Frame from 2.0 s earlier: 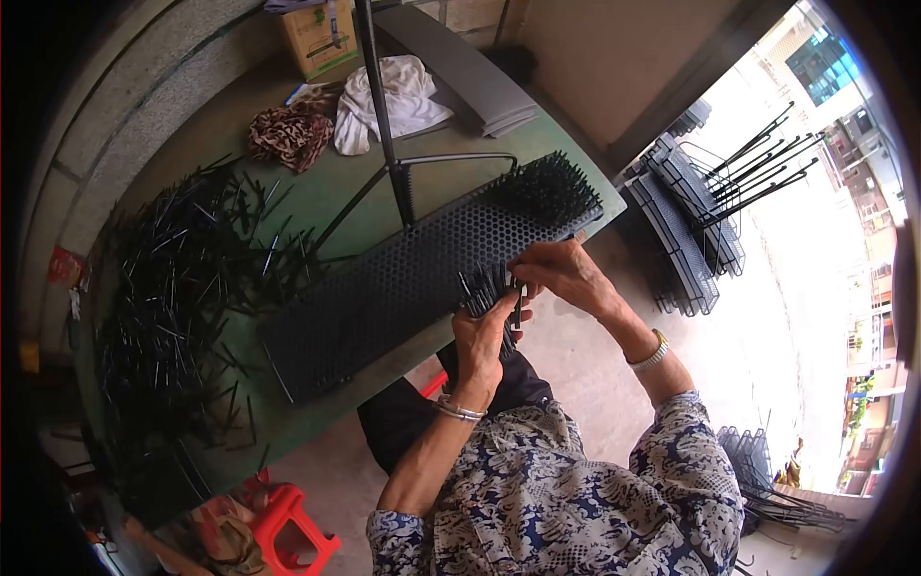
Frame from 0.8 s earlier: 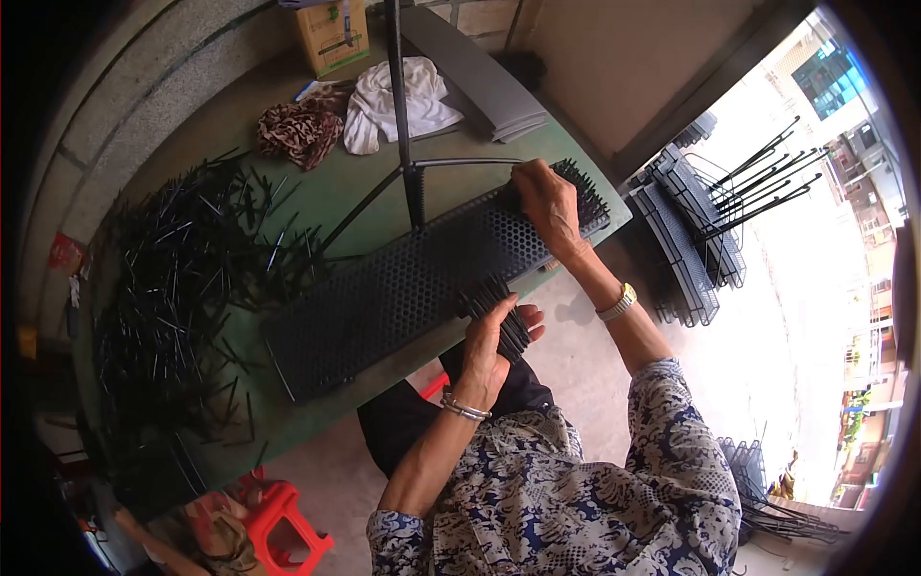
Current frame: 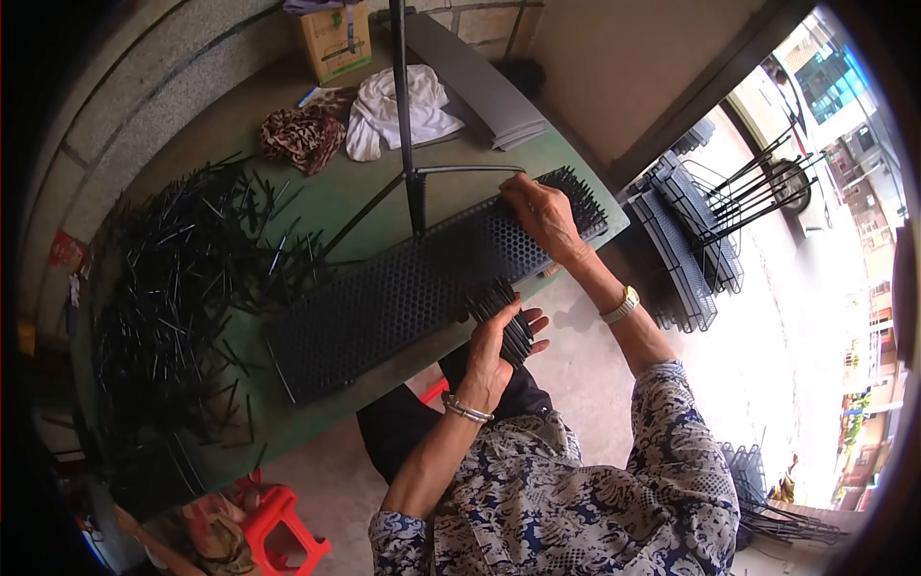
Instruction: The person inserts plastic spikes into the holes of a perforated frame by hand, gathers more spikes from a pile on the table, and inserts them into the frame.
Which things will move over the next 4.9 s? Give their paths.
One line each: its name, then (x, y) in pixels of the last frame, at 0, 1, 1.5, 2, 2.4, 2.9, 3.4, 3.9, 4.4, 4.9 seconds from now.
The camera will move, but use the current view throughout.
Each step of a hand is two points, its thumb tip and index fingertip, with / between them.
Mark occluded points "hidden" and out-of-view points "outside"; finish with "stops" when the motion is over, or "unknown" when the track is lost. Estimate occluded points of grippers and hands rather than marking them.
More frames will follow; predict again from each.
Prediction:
right hand: (508, 194)/(507, 186) (496, 203)/(495, 187) (506, 198)/(506, 186) (507, 277)/(503, 274) (513, 272)/(508, 277) (517, 271)/(508, 276) (523, 272)/(515, 273) (540, 188)/(536, 182) stops

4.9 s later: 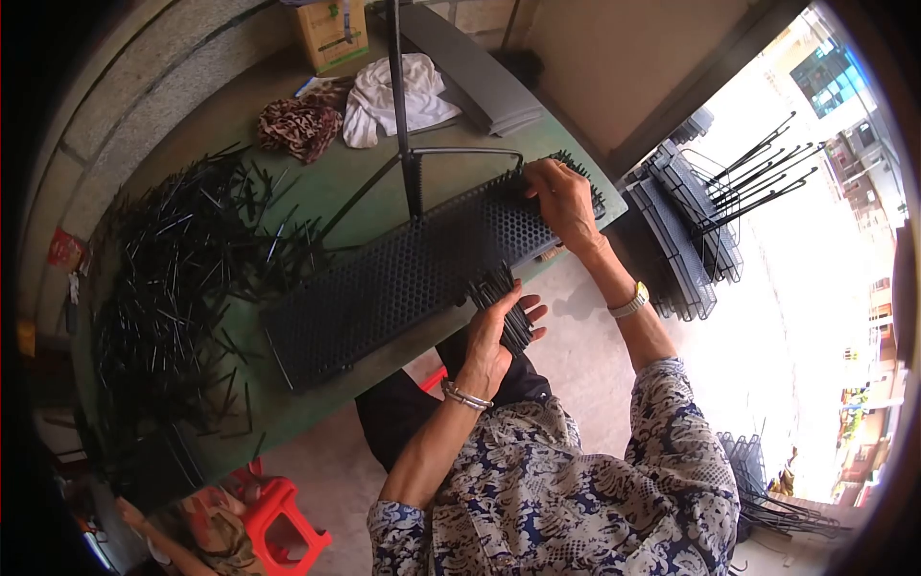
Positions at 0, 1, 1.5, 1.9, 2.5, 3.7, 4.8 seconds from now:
right hand: (535, 176)/(530, 171) (517, 188)/(513, 174) (515, 260)/(506, 256) (521, 262)/(516, 263) (555, 179)/(553, 175) (553, 181)/(549, 177) (535, 194)/(532, 190)

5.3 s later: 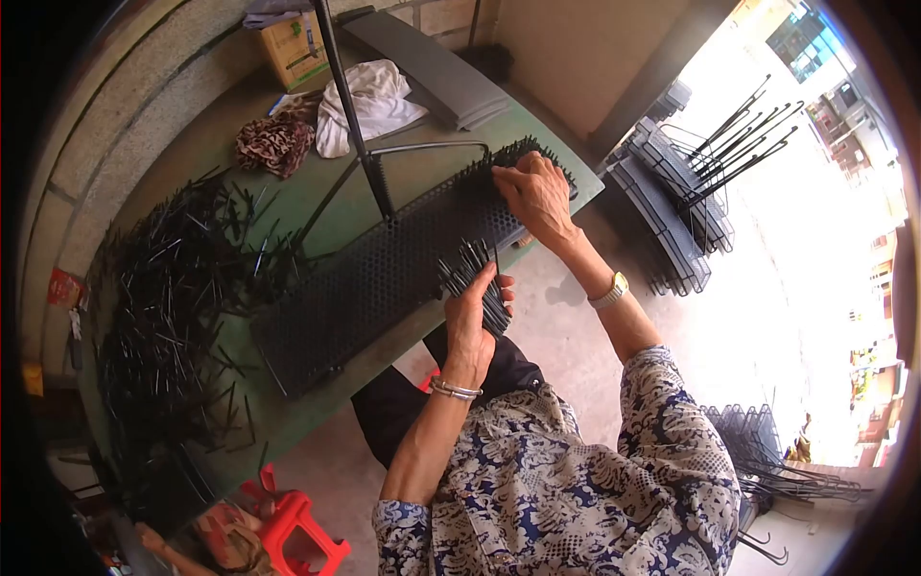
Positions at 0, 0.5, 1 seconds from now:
right hand: (501, 182)/(497, 171) (504, 187)/(504, 172) (506, 248)/(502, 251)

